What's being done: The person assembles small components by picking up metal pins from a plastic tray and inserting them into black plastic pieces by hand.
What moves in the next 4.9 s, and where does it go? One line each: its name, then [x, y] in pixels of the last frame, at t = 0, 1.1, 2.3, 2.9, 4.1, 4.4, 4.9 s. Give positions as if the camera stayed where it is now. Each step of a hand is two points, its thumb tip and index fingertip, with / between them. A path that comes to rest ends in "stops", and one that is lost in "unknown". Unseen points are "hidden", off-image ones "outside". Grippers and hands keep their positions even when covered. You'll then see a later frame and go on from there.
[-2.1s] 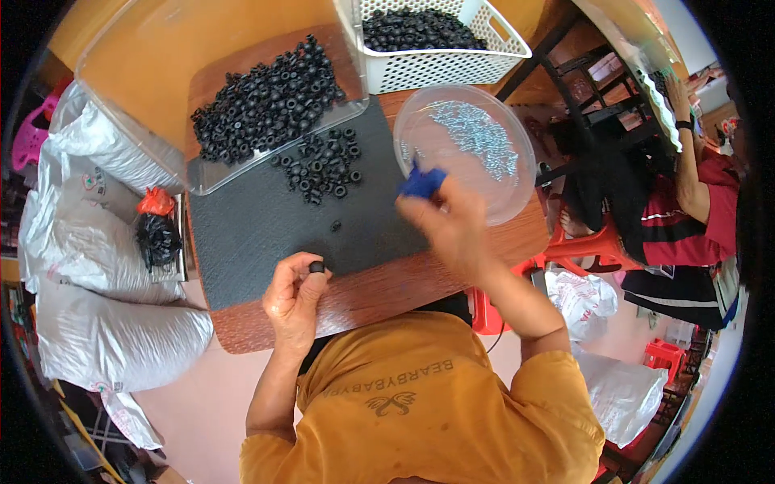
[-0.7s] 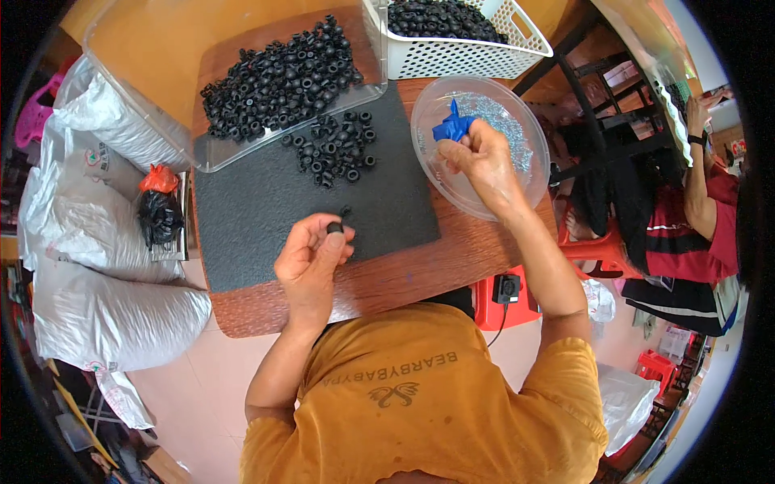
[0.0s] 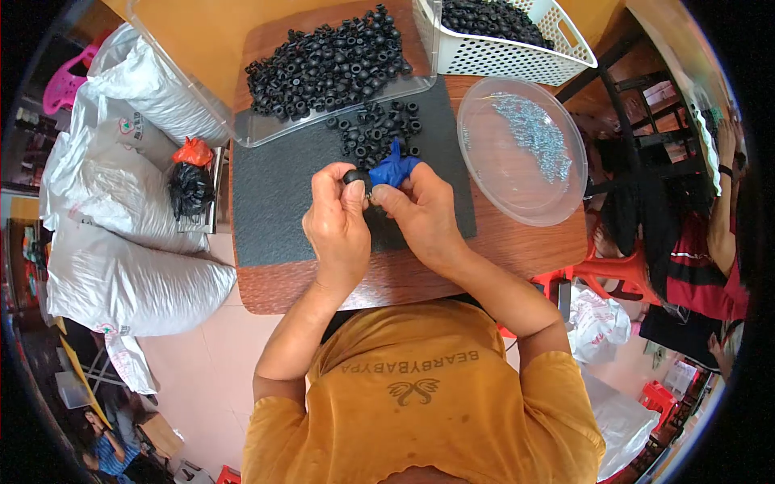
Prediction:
black round plastic socket: [355, 179] [338, 166] [352, 214] [335, 222] [350, 229] [354, 231] [361, 235]
small black plastic plunger: hidden hidden hidden [387, 199] [363, 222] [366, 226] [366, 230]
small coiled metal pin: [368, 195] [362, 180] stops
small coiled metal pin: hidden hidden [349, 215] [336, 220] [352, 228] [357, 230] hidden
left hand: [358, 179]/[350, 172] [340, 170]/[332, 162] [356, 219]/[357, 203] [335, 220]/[337, 213] [349, 233]/[352, 220] [357, 238]/[354, 218] [360, 239]/[363, 225]
right hand: [378, 191]/[387, 189] [375, 175]/[386, 171] [358, 208]/[381, 205] [399, 201]/[397, 184] [377, 222]/[378, 200] [376, 226]/[377, 207] [378, 230]/[378, 213]

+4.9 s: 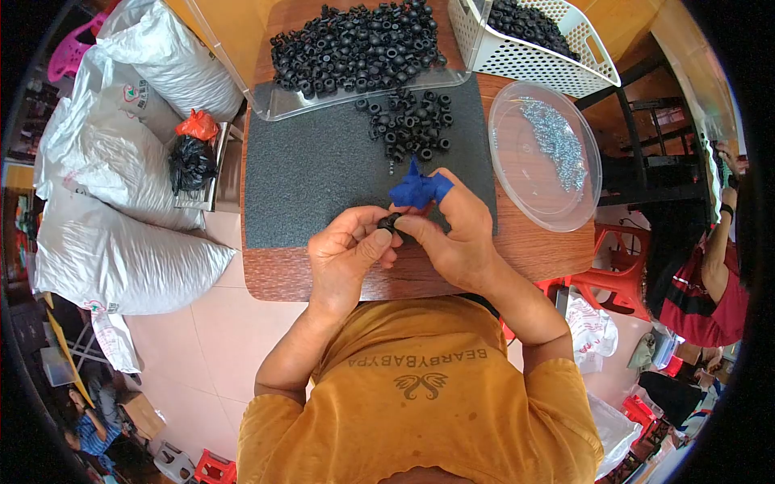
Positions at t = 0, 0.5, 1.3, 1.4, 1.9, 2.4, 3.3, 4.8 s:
left hand: [385, 228]/[387, 213] [388, 233]/[387, 220] [387, 231]/[390, 220] [386, 230]/[390, 221] [386, 231]/[388, 227] [374, 216]/[378, 216] [373, 224]/[382, 220] [369, 215]/[377, 211]
right hand: [405, 220]/[409, 203] [406, 231]/[408, 216] [401, 227]/[396, 212] [402, 226]/[397, 211] [407, 234]/[409, 222] [381, 249]/[401, 225] [390, 242]/[410, 236] [382, 235]/[406, 230]

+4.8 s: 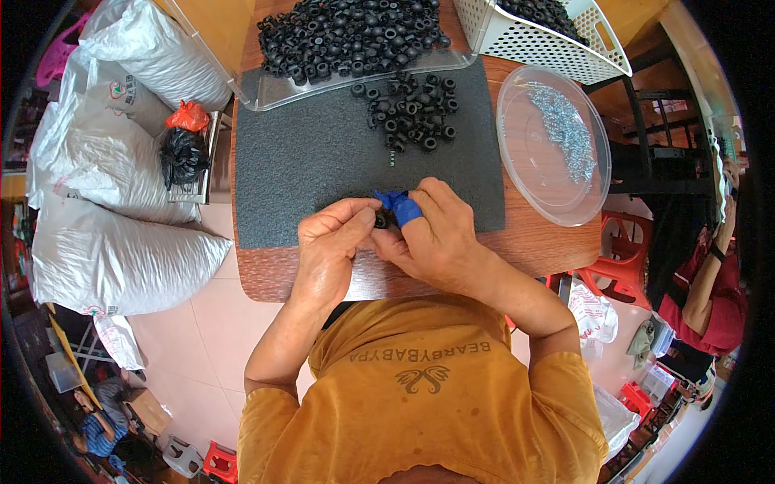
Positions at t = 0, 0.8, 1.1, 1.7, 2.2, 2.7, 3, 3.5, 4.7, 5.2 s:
black round plastic socket: [380, 219] [388, 229] [391, 228] [396, 214] [385, 209] [385, 213] stops
left hand: [370, 211]/[378, 206] [381, 222]/[385, 241] [384, 222]/[387, 243] [386, 212]/[393, 203] [382, 218]/[383, 211] [391, 222]/[386, 206] [388, 225]/[384, 203] [379, 222]/[383, 204] [385, 217]/[387, 199] [389, 228]/[388, 206]
right hand: [383, 232]/[410, 228] [392, 243]/[416, 240] [395, 242]/[417, 240] [395, 229]/[424, 224] [398, 219]/[421, 218] [398, 205]/[409, 215] [400, 209]/[410, 216] [403, 219]/[423, 220] [407, 218]/[406, 207] [407, 217]/[409, 206]

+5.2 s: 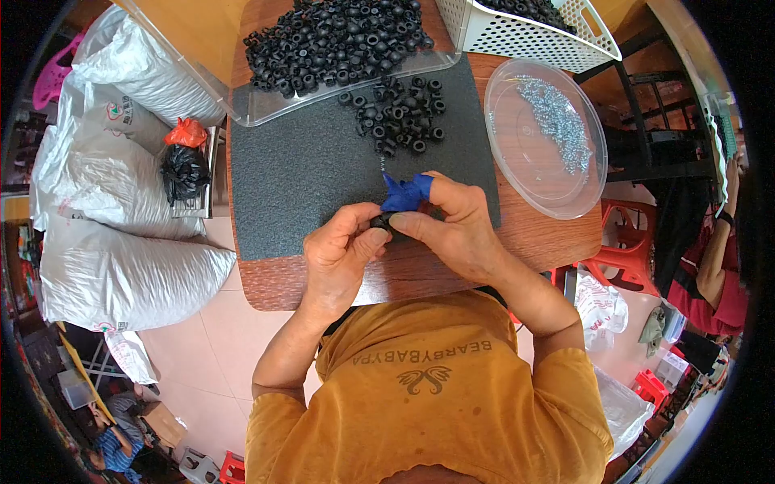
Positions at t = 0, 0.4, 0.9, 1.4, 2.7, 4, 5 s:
left hand: [383, 232]/[382, 211] [386, 234]/[383, 215] [385, 234]/[384, 217] [384, 230]/[384, 214] [374, 215]/[376, 210] [372, 222]/[386, 232] [380, 227]/[387, 244]
right hand: [399, 221]/[401, 210] [400, 222]/[402, 210] [399, 219]/[401, 209] [397, 217]/[396, 208] [382, 242]/[397, 215] [390, 239]/[411, 234] [393, 254]/[409, 241]

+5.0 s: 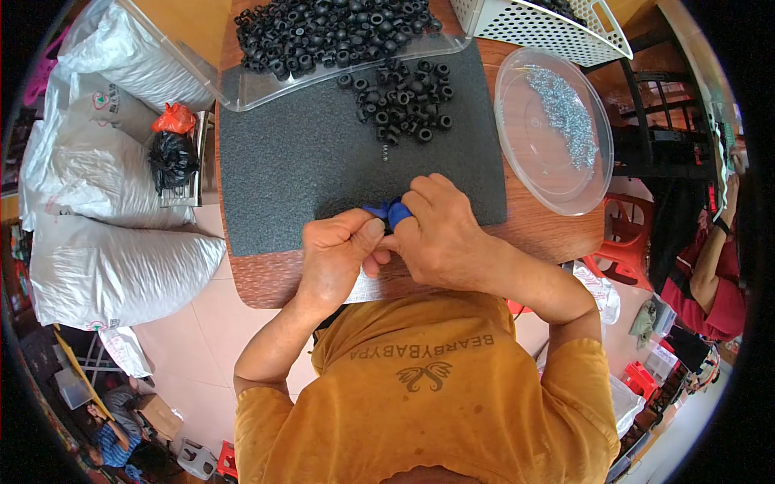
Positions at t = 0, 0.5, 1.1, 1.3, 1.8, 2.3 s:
left hand: [381, 220]/[388, 238] [381, 219]/[388, 242] [376, 213]/[381, 240] [368, 208]/[378, 233] [324, 102]/[331, 81] [341, 91]/[347, 79]
right hand: [394, 249]/[412, 235] [393, 252]/[414, 239] [384, 248]/[413, 243] [408, 222]/[443, 224] outside [534, 72]/[546, 69]

